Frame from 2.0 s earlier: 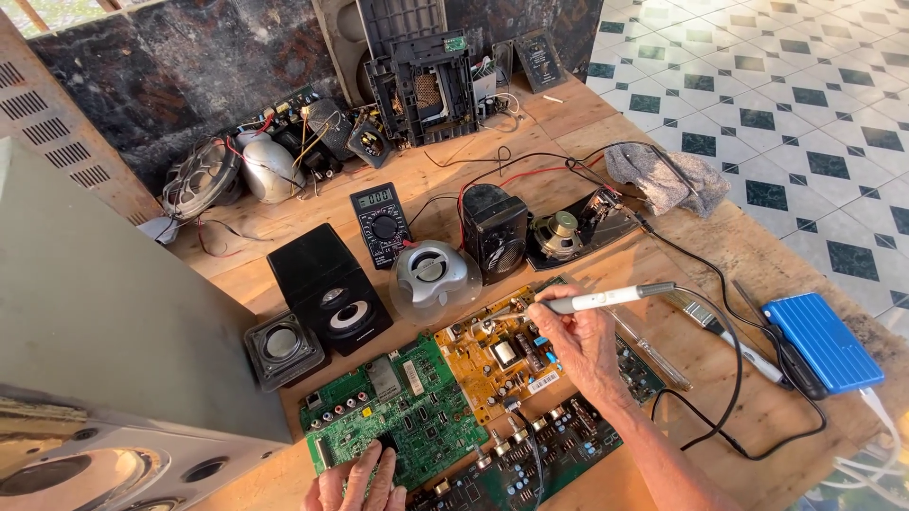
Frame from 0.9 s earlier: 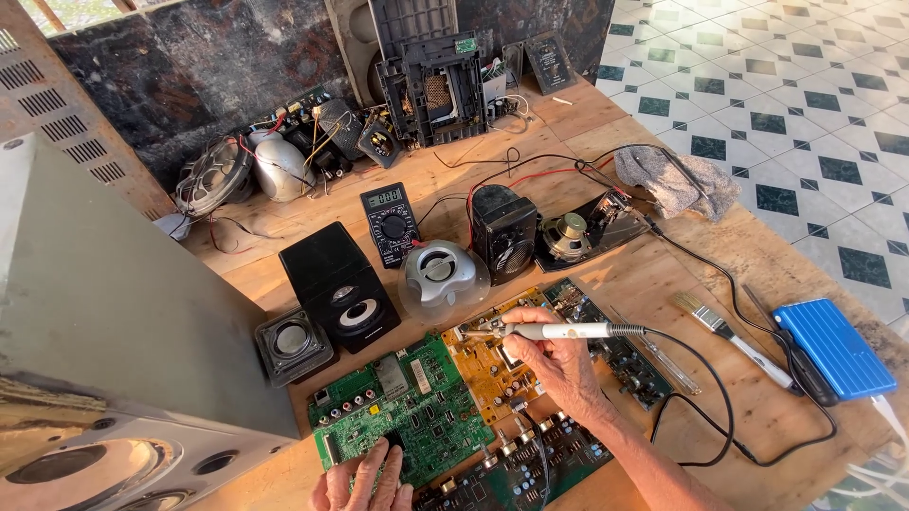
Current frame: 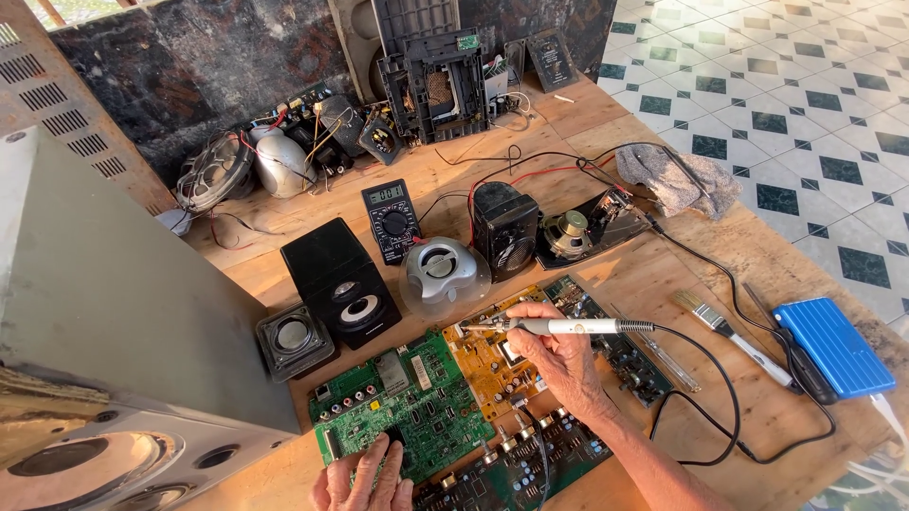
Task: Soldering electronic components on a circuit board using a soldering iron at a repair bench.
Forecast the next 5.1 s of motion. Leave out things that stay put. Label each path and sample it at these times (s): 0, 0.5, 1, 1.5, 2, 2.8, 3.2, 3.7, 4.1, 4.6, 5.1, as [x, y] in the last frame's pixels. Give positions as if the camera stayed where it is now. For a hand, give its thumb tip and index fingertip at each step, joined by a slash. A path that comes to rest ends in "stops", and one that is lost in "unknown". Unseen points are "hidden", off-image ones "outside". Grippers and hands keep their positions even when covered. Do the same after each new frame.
white-handled soldering iron: [562, 326] [534, 355] [518, 360] stops
left hand: [404, 473]/[399, 443] [407, 475]/[401, 446] [411, 474]/[402, 443] [414, 477]/[400, 446] outside outside outside outside outside outside outside
right hand: [517, 338]/[509, 317] [487, 364]/[479, 338] [473, 371]/[465, 343] [474, 372]/[465, 349] stops

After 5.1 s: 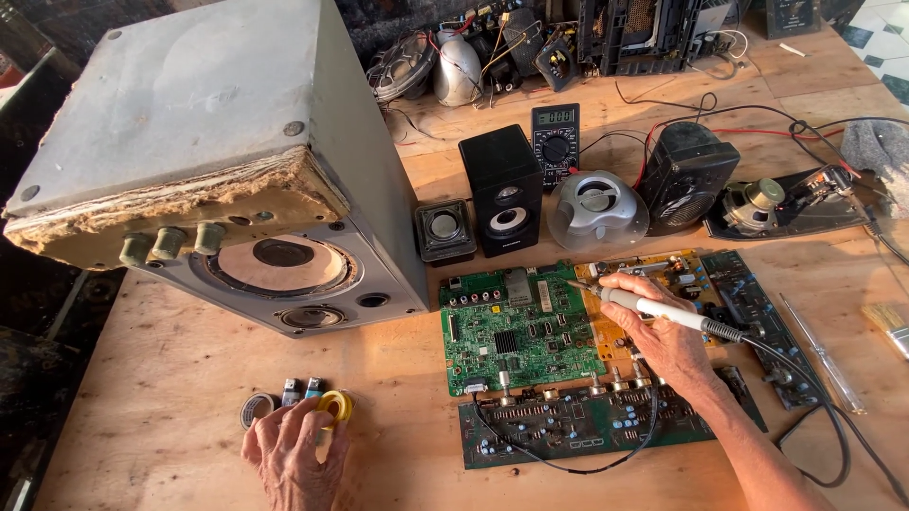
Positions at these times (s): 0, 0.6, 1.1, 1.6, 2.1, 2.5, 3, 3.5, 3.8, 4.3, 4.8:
white-handled soldering iron: [655, 308] [655, 309] [652, 308] [665, 310] [768, 408] [641, 458] [636, 455] [633, 467] [622, 464] [640, 438] [622, 431]
yellow solder wire spool: [335, 407] [331, 415] [325, 413] [386, 413] [462, 447] [504, 457] [497, 446] [495, 425] [492, 420] [503, 419] [513, 415]
left hand: [337, 417]/[330, 420] [344, 424]/[332, 426] [315, 420]/[315, 423] [367, 410]/[372, 394] [441, 439]/[460, 416] [476, 437]/[501, 422] [467, 424]/[506, 407] [466, 414]/[504, 391] [476, 410]/[498, 387] [495, 408]/[508, 386] [492, 421]/[504, 377]
right hand: [609, 310]/[604, 286] [608, 309]/[605, 286] [608, 309]/[604, 286] [614, 307]/[615, 282] [659, 365]/[652, 371] [565, 418]/[548, 395] [562, 415]/[563, 413] [554, 430]/[561, 430] [542, 428]/[554, 427] [553, 417]/[560, 401] [539, 408]/[551, 390]

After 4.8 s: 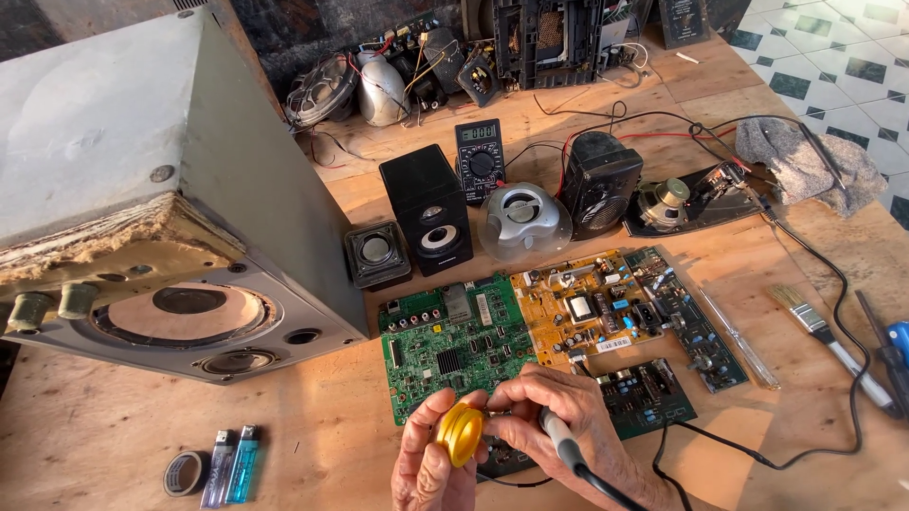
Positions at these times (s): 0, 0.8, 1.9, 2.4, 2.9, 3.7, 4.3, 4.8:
white-handled soldering iron: [560, 437] [566, 446] [556, 481] [539, 487] [562, 493] [646, 468] [553, 482] [551, 479]
yellow solder wire spool: [460, 433] [463, 447] [470, 480] [463, 474] [475, 479] [397, 451] [474, 470] [485, 477]
left hand: [435, 445]/[447, 396] [433, 456]/[453, 416] [477, 507]/[472, 448] [494, 497]/[467, 425] [512, 495]/[476, 435] [431, 463]/[394, 429] [510, 483]/[463, 432] outside/[479, 437]
right hand: [479, 424]/[490, 404] [488, 434]/[484, 419] [481, 443]/[490, 437] [498, 435]/[500, 455] [520, 431]/[529, 456] [556, 429]/[565, 437] [490, 455]/[489, 437] [507, 424]/[518, 441]

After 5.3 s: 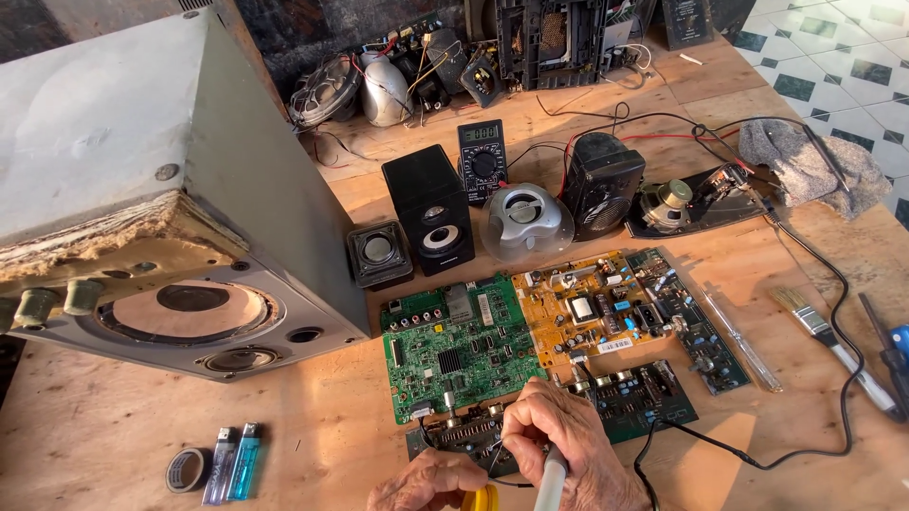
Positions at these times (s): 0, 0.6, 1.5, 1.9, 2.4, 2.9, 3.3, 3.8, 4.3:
white-handled soldering iron: [551, 483] [636, 424] [586, 438] [568, 447] [541, 494] [557, 487] [553, 484] [564, 445] [751, 346]
yellow solder wire spool: [481, 500] [359, 439] [333, 411] stops
left hand: [479, 509]/[491, 483] [368, 456]/[358, 414] [339, 418]/[313, 387] [461, 468]/[432, 418] [465, 451]/[476, 464] [470, 458]/[471, 443] [468, 443]/[468, 443] [477, 416]/[474, 418] [463, 359]/[465, 362]
right hand: [508, 422]/[522, 440] [558, 389]/[554, 394] [518, 411]/[517, 417] [503, 423]/[505, 432] [505, 450]/[513, 463] [515, 431]/[497, 447] [510, 427]/[513, 430] [549, 380]/[537, 374] [702, 328]/[635, 298]

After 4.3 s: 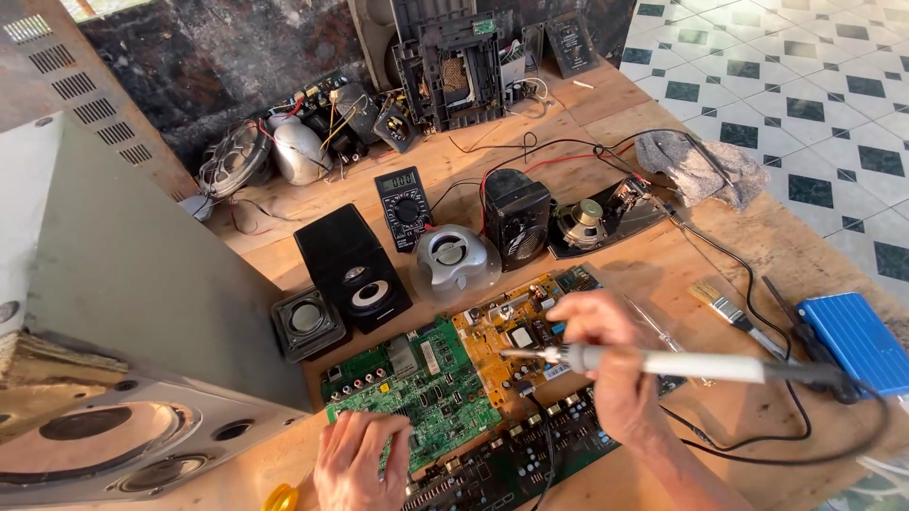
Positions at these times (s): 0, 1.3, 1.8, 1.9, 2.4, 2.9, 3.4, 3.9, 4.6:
white-handled soldering iron: [660, 363] [537, 340] [532, 345] stops
left hand: [403, 422]/[405, 425] [409, 380]/[410, 387] [404, 381]/[410, 387] [406, 382]/[411, 386] stops
right hand: [612, 355]/[556, 330] [489, 350]/[489, 344] [486, 353]/[488, 347] stops

